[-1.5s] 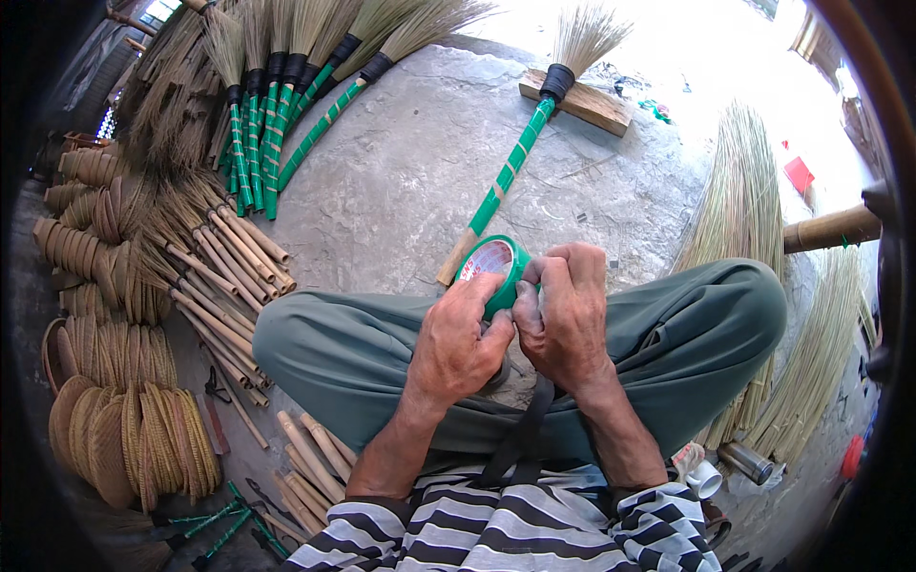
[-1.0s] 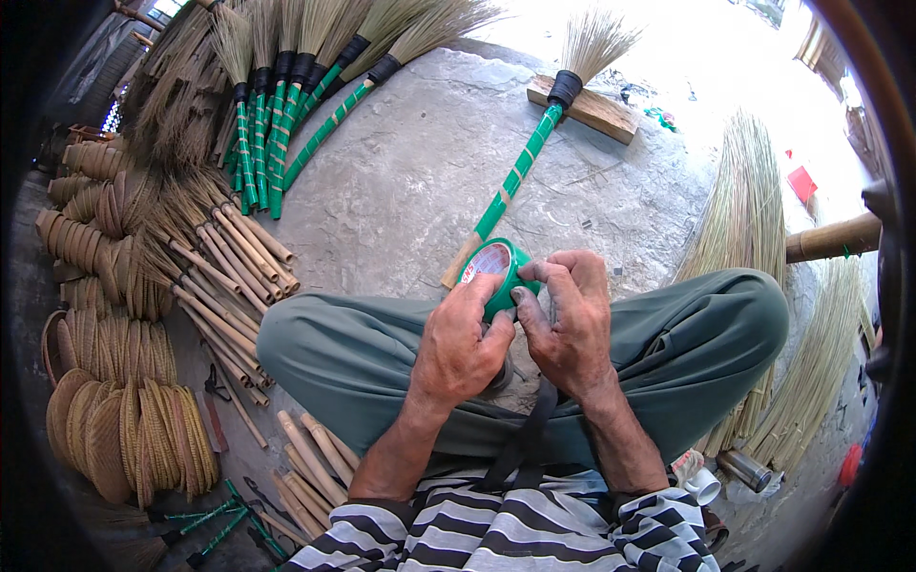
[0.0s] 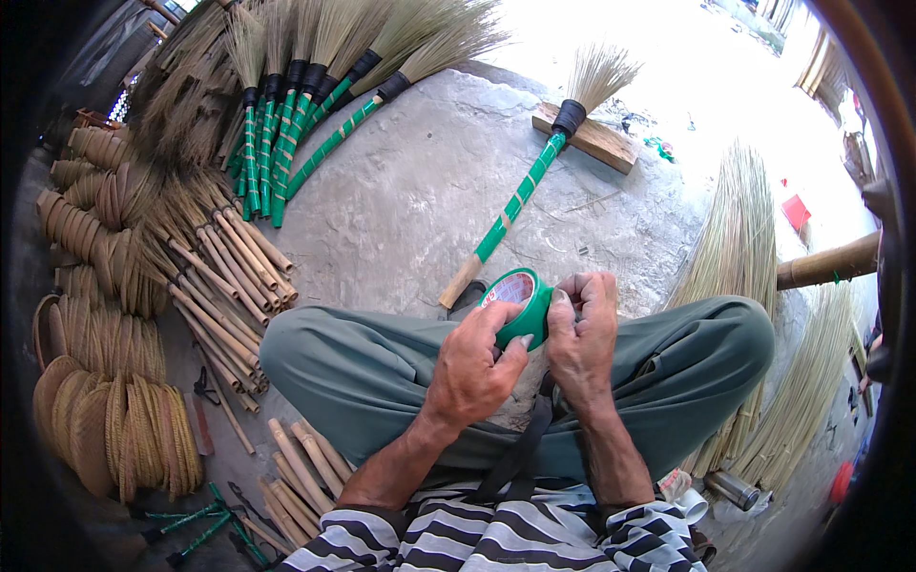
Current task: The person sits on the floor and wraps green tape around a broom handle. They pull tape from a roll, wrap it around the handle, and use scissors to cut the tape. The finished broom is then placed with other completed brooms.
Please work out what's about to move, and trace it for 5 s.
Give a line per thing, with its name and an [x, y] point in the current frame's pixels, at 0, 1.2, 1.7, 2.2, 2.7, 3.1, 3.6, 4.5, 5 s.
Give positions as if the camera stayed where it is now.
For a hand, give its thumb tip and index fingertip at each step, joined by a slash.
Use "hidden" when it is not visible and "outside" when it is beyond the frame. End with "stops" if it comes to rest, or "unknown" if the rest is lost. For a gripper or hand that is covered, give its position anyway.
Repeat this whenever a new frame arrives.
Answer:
left hand: [521, 342]/[519, 315] [496, 306]/[494, 280] [488, 307]/[482, 281] [475, 306]/[479, 298] [493, 298]/[491, 293] [488, 295]/[483, 287] [489, 298]/[489, 280] [481, 296]/[484, 286] [480, 296]/[480, 277]
right hand: [556, 300]/[562, 296] [541, 309]/[532, 313] [541, 305]/[534, 312] [525, 316]/[529, 315] [538, 306]/[537, 313] [522, 321]/[528, 314] [514, 329]/[526, 316] stops

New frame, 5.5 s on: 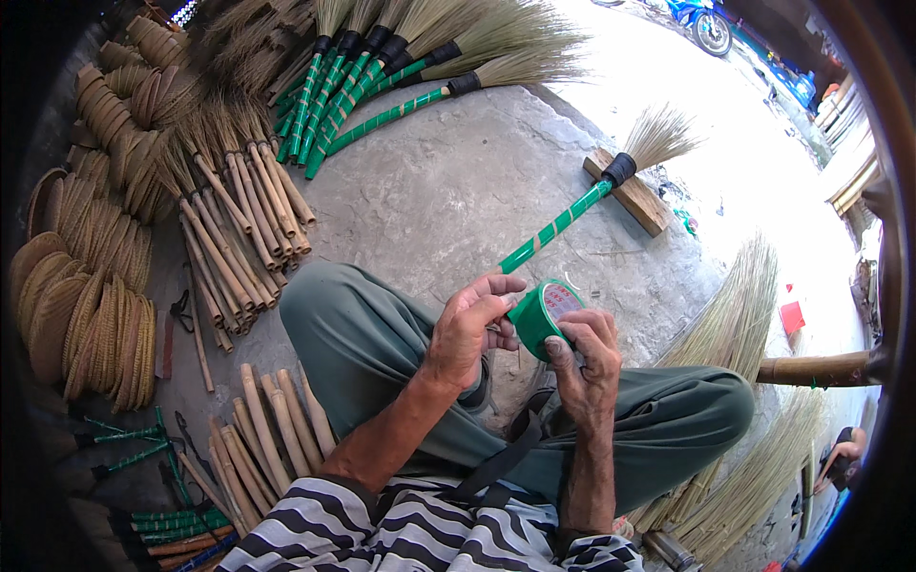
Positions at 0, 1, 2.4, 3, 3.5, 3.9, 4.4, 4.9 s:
green tape roll: [548, 319] [541, 322] [544, 319] [549, 317] [548, 345] [722, 191] [555, 264] [511, 303]
left hand: [507, 297]/[520, 285] [510, 299]/[515, 297] [521, 304]/[521, 301] [532, 324]/[529, 320] [536, 280]/[535, 282] [702, 81]/[691, 104] [546, 237]/[542, 241] [496, 275]/[489, 277]
right hand: [546, 342]/[555, 330] [539, 346]/[548, 333] [543, 341]/[555, 334] [550, 327]/[560, 331] [555, 362]/[565, 352] [734, 222]/[719, 212] [554, 275]/[557, 277] [514, 301]/[519, 309]

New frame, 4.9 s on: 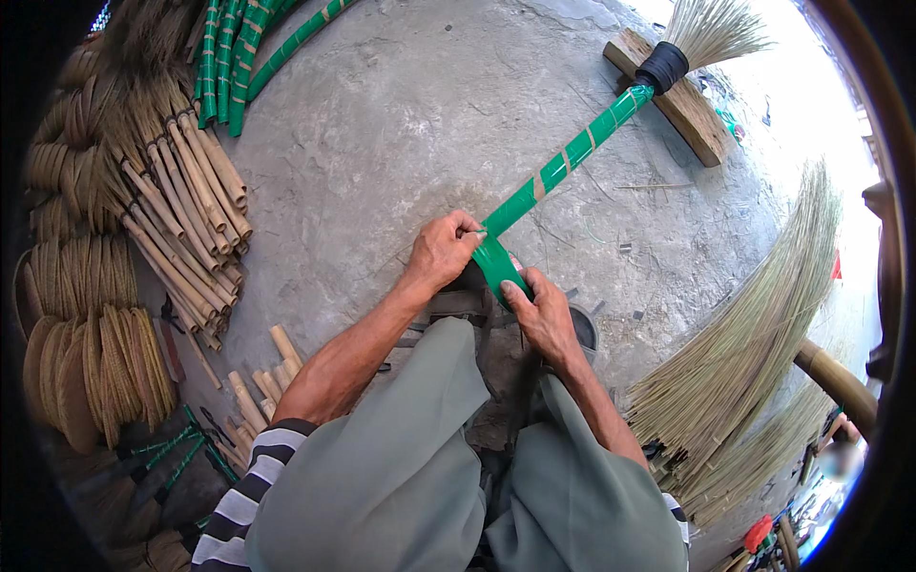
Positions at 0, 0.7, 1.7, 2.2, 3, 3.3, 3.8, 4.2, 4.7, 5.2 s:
grass broom with green-taped handle: [598, 132] [598, 132] [598, 132] [598, 135] [597, 119] [597, 120] [590, 112] [585, 109] [577, 119] [565, 118]
left hand: [480, 235]/[472, 234] [482, 230]/[473, 225] [452, 225]/[454, 217] [476, 255]/[484, 229] [570, 191]/[554, 199] [568, 170]/[561, 186] [568, 169]/[541, 186] [569, 165]/[551, 179] [556, 182]/[539, 176] [547, 166]/[539, 187]
right hand: [507, 283]/[516, 284] [503, 276]/[514, 275] [503, 278]/[515, 283] [505, 282]/[515, 281] [514, 269]/[519, 282] [515, 265]/[522, 282] [519, 277]/[526, 275] [513, 270]/[525, 287] [514, 285]/[523, 286] [513, 278]/[520, 278]

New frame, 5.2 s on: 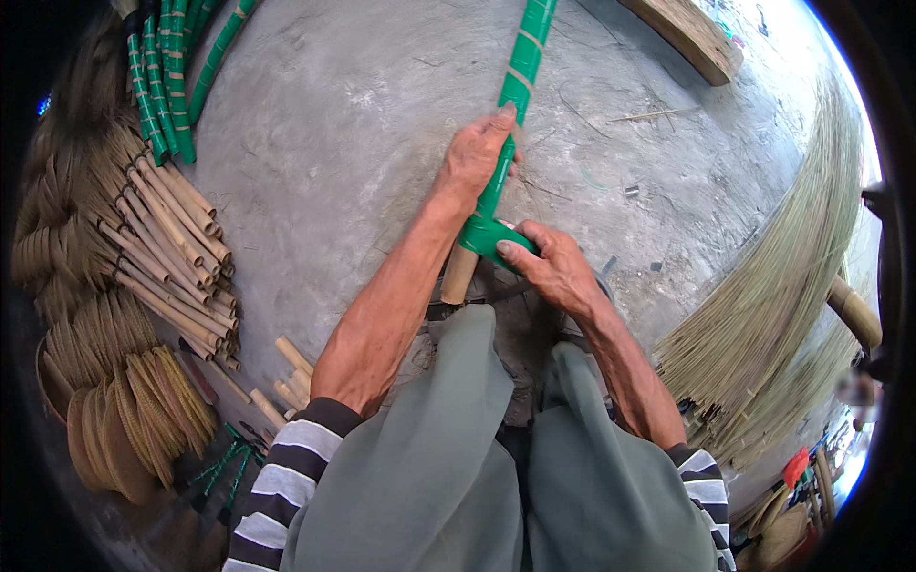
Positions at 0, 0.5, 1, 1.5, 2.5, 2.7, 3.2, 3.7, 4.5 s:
green tape roll: [510, 247] [504, 243] [510, 257] [513, 268] [524, 272] [511, 266] [548, 264] [547, 274] [561, 289]
grass broom with green-taped handle: [528, 50] [518, 53] [521, 57] [526, 55] [535, 60] [528, 65] [587, 68] [602, 69] [648, 91]
left hand: [518, 112]/[515, 137] [526, 129]/[498, 135] [527, 123]/[508, 130] [535, 108]/[520, 131] [534, 119]/[536, 147] [538, 138]/[519, 148] [594, 155]/[572, 154] [592, 160]/[571, 165] [625, 181]/[601, 181]
right hand: [503, 250]/[512, 246] [496, 251]/[509, 243] [503, 259]/[516, 275] [505, 261]/[520, 287] [509, 254]/[516, 276] [504, 255]/[521, 272] [535, 255]/[564, 277] [535, 266]/[563, 286] [550, 279]/[567, 302]

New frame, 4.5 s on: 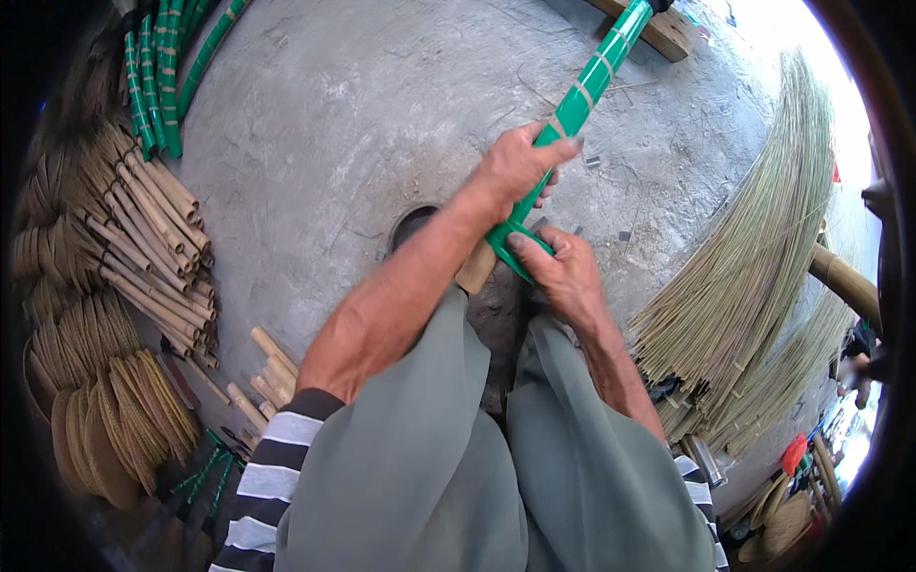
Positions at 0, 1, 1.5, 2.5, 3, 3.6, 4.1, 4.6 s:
green tape roll: [525, 253] [509, 271] [513, 266] [499, 269] [496, 272] [497, 272] [486, 266] [483, 271]
grass broom with green-taped handle: [601, 66] [578, 58] [539, 63] [543, 71] [533, 72] [533, 73] [530, 72] [516, 79]
left hand: [579, 142]/[560, 150] [553, 136]/[544, 156] [540, 126]/[537, 150] [532, 168]/[519, 177] [520, 157]/[509, 171] [527, 164]/[513, 180] [485, 143]/[481, 160] [508, 159]/[491, 160]
right hand: [513, 241]/[533, 268] [491, 256]/[509, 276] [490, 248]/[504, 271] [488, 273]/[497, 259] [483, 275]/[489, 252] [487, 284]/[495, 270] stops

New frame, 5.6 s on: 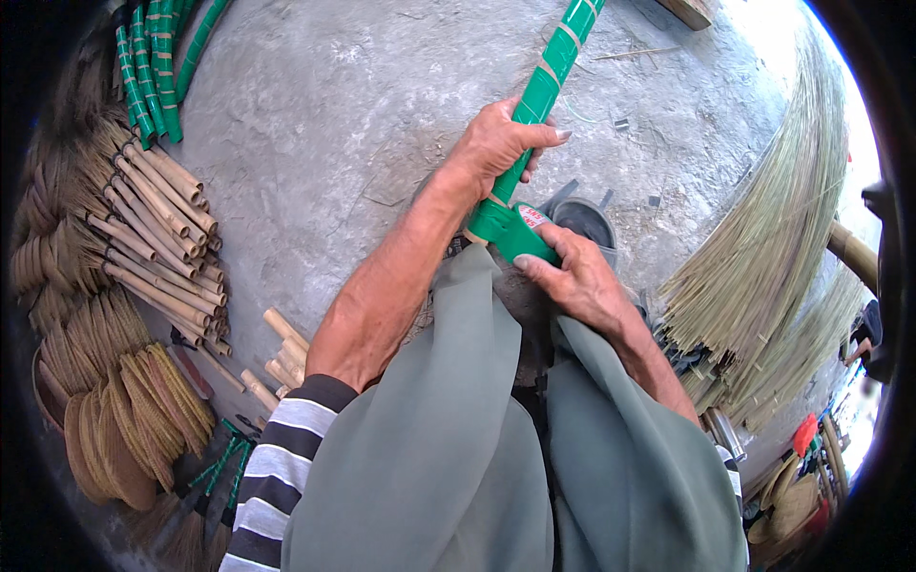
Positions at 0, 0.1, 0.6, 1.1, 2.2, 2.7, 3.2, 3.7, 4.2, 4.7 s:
grass broom with green-taped handle: [567, 41] [567, 43] [572, 27] [574, 31] [537, 35] [558, 31] [570, 29] [561, 32] [560, 28] [536, 30]
left hand: [565, 135]/[549, 130] [566, 124]/[559, 133] [558, 106]/[542, 113] [568, 126]/[543, 114] [534, 101]/[522, 117] [541, 103]/[540, 123] [554, 103]/[554, 135] [560, 118]/[537, 117] [564, 100]/[552, 125] [544, 137]/[526, 145]
right hand: [519, 262]/[522, 237] [522, 254]/[519, 232] [529, 253]/[526, 235] [521, 241]/[522, 218] [519, 246]/[517, 229] [509, 236]/[514, 243] [515, 231]/[523, 238] [522, 236]/[531, 229] [519, 212]/[522, 235] [500, 233]/[526, 237]

